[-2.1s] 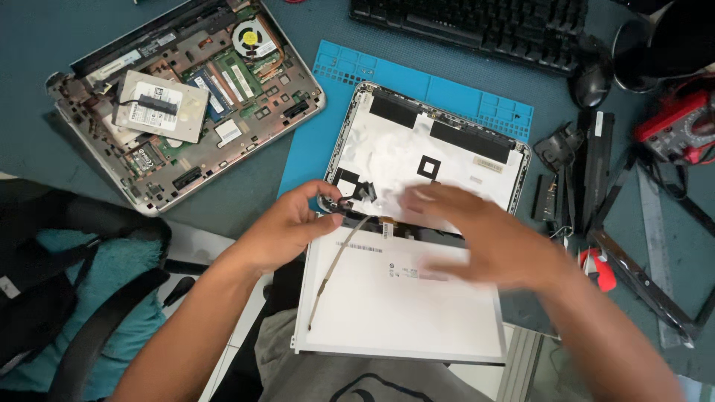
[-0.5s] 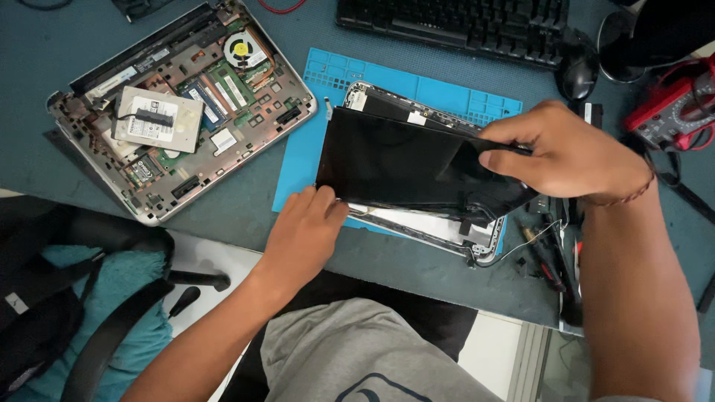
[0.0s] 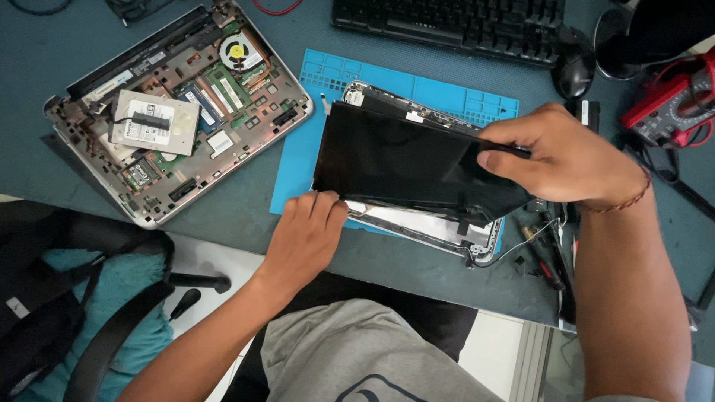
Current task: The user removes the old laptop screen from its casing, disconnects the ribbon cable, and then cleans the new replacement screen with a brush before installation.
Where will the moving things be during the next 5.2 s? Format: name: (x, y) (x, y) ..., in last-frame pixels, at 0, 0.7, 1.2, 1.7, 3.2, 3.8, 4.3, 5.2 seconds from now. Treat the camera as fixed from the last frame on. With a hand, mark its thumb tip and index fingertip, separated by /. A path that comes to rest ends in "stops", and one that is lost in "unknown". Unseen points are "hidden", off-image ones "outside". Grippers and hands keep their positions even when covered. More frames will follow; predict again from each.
laptop LCD panel with ribbon cable: (413, 162) (413, 169) (413, 172) (412, 172) (355, 210) (348, 210) (206, 220) (226, 202)
foil-lined laptop lid casing: (419, 221) (419, 221) (419, 221) (419, 221) (419, 221) (419, 221) (423, 175) (485, 157)
left hand: (333, 219)/(339, 216) (328, 222)/(345, 225) (329, 233)/(346, 224) (340, 225)/(348, 227) (216, 228)/(277, 168) (197, 243)/(253, 179) (217, 211)/(160, 197) (245, 221)/(202, 219)
right hand: (483, 162)/(501, 179) (476, 166)/(483, 181) (475, 173)/(472, 181) (480, 171)/(492, 184) (505, 237)/(549, 189) (468, 240)/(480, 204) (519, 178)/(529, 173) (608, 168)/(606, 168)

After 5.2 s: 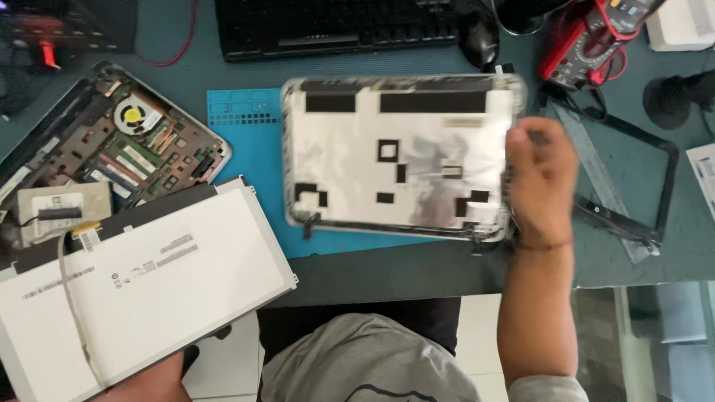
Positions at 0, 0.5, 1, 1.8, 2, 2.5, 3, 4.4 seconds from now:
laptop LCD panel with ribbon cable: (136, 288) (269, 263) (293, 234) (278, 240) (325, 233) (337, 231) stops
foil-lined laptop lid casing: (400, 159) (472, 121) (449, 154) (433, 239) (434, 323) (392, 163) (330, 106) (399, 76)
black cleaning brush: (534, 251) (534, 251) (534, 251) (534, 251) (534, 251) (534, 251) (534, 251) (511, 183)
left hand: (172, 294)/(122, 309) (154, 325)/(194, 235) (225, 276)/(266, 235) (249, 260)/(231, 244) (249, 263)/(231, 246) (248, 195)/(265, 180) (198, 165)/(220, 164) (266, 119)/(278, 126)
right hand: (518, 138)/(517, 138) (629, 144)/(627, 151) (586, 150)/(582, 155) (589, 244)/(581, 238) (587, 327)/(584, 320) (579, 166)/(575, 153) (615, 221)/(616, 217) (503, 193)/(493, 177)

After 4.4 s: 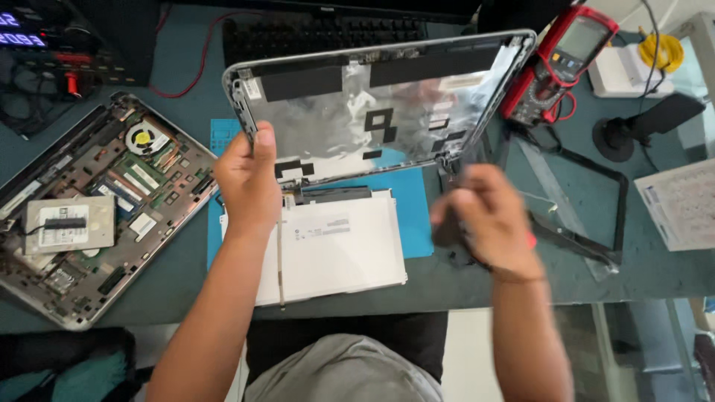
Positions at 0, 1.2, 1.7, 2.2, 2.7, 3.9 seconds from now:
foil-lined laptop lid casing: (374, 112) (413, 123) (401, 132) (413, 145) (405, 161) (410, 157)
black cleaning brush: (464, 195) (389, 195) (412, 212) (501, 209) (489, 238) (485, 234)
left hand: (261, 145)/(271, 151) (284, 157)/(298, 164) (279, 164)/(289, 169) (286, 176)/(296, 170) (280, 192)/(287, 199) (288, 203)/(294, 204)
right hand: (462, 207)/(455, 194) (374, 206)/(370, 190) (386, 218)/(387, 206) (482, 225)/(489, 212) (480, 233)/(480, 231) (465, 219)/(463, 226)

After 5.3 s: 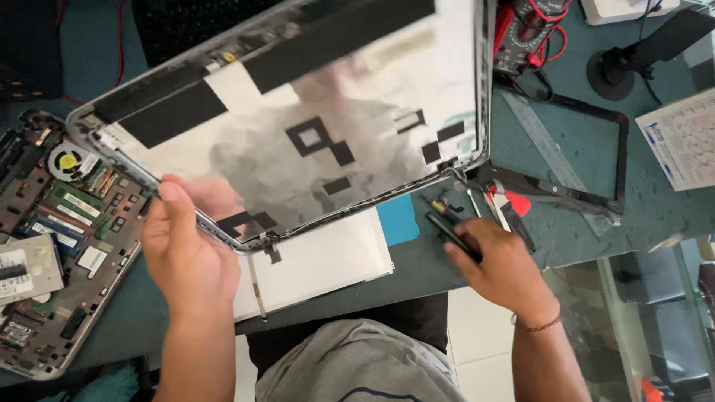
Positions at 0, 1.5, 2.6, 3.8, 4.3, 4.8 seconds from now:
foil-lined laptop lid casing: (307, 123) (344, 172) (329, 163) (323, 166) (298, 159) (286, 168)
black cleaning brush: (460, 240) (498, 246) stops
left hand: (168, 192)/(196, 196) (235, 229)/(232, 229) (231, 213)/(215, 177) (222, 203)/(213, 181) (216, 206)/(194, 188) (199, 211)/(172, 186)
right hand: (453, 252)/(462, 242) (431, 216)/(452, 197) (415, 206)/(426, 188) (410, 220)/(423, 219) (426, 213)/(424, 207) (436, 208)/(438, 181)

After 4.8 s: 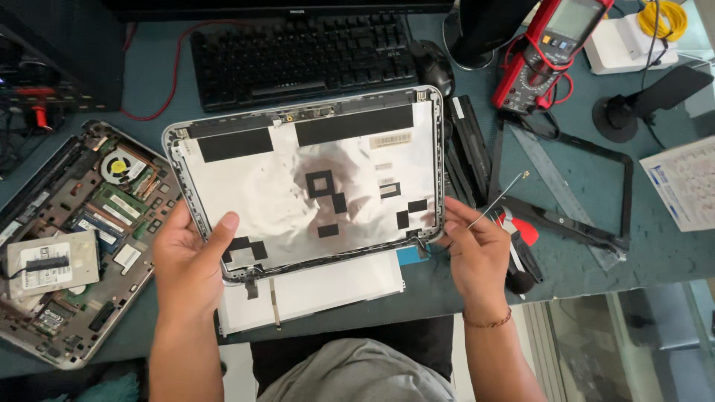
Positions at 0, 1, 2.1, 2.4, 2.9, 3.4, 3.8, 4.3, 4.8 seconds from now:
foil-lined laptop lid casing: (315, 184) (314, 191) (318, 195) (316, 194) (328, 194) (338, 190) (341, 187) (344, 188) (347, 184)
left hand: (237, 217)/(215, 193) (232, 236)/(207, 210) (234, 245)/(214, 221) (235, 243)/(214, 223) (226, 242)/(212, 221) (224, 241)/(220, 223) (224, 239)/(223, 225) (224, 245)/(224, 262) (231, 247)/(238, 223)
right hand: (449, 230)/(451, 206) (422, 241)/(431, 230) (424, 242)/(437, 237) (426, 245)/(442, 232) (434, 240)/(444, 215) (443, 225)/(446, 206) (446, 224)/(453, 205) stops

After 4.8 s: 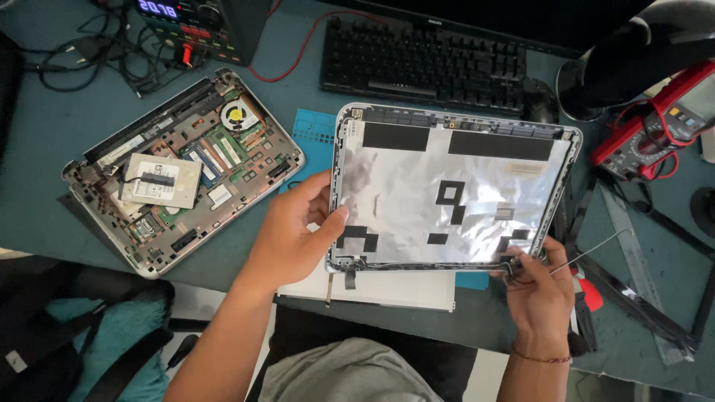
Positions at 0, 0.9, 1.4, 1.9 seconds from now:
laptop LCD panel with ribbon cable: (378, 289) (378, 289) (378, 289) (369, 268)
foil-lined laptop lid casing: (449, 192) (495, 149) (459, 151) (458, 152)
left hand: (346, 215)/(353, 196) (290, 325)/(296, 275) (299, 282)/(283, 251) (302, 286)/(295, 253)
right hand: (528, 264)/(540, 247) (556, 256)/(573, 251) (503, 256)/(515, 244) (501, 258)/(514, 248)

